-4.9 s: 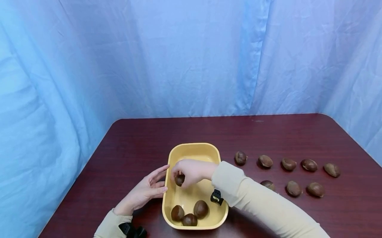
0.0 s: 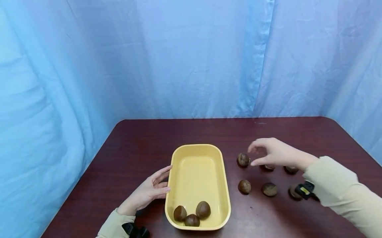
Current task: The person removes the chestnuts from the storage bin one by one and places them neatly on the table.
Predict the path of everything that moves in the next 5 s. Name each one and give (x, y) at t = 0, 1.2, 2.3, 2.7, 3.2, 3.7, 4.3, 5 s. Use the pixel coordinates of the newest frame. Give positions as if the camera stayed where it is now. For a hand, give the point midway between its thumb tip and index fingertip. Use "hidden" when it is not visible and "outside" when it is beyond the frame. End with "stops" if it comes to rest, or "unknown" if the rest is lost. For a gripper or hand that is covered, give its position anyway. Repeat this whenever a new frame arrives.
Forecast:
large brown chestnut: (203, 210) (203, 210) (204, 217) (204, 216) (215, 194) (242, 185) (252, 205) (251, 211)
right hand: (251, 159) (198, 207) (203, 223) (208, 228) (217, 203) (240, 191) (251, 209) (246, 216)

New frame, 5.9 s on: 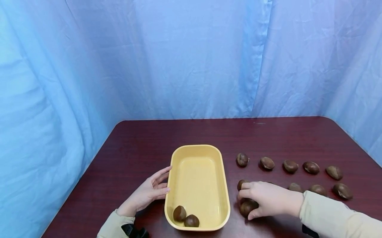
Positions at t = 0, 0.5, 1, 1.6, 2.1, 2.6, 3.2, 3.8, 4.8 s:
right hand: (246, 210) (242, 201) (230, 197) (214, 193) (199, 193) (188, 202) (185, 217) (190, 225) (194, 227)

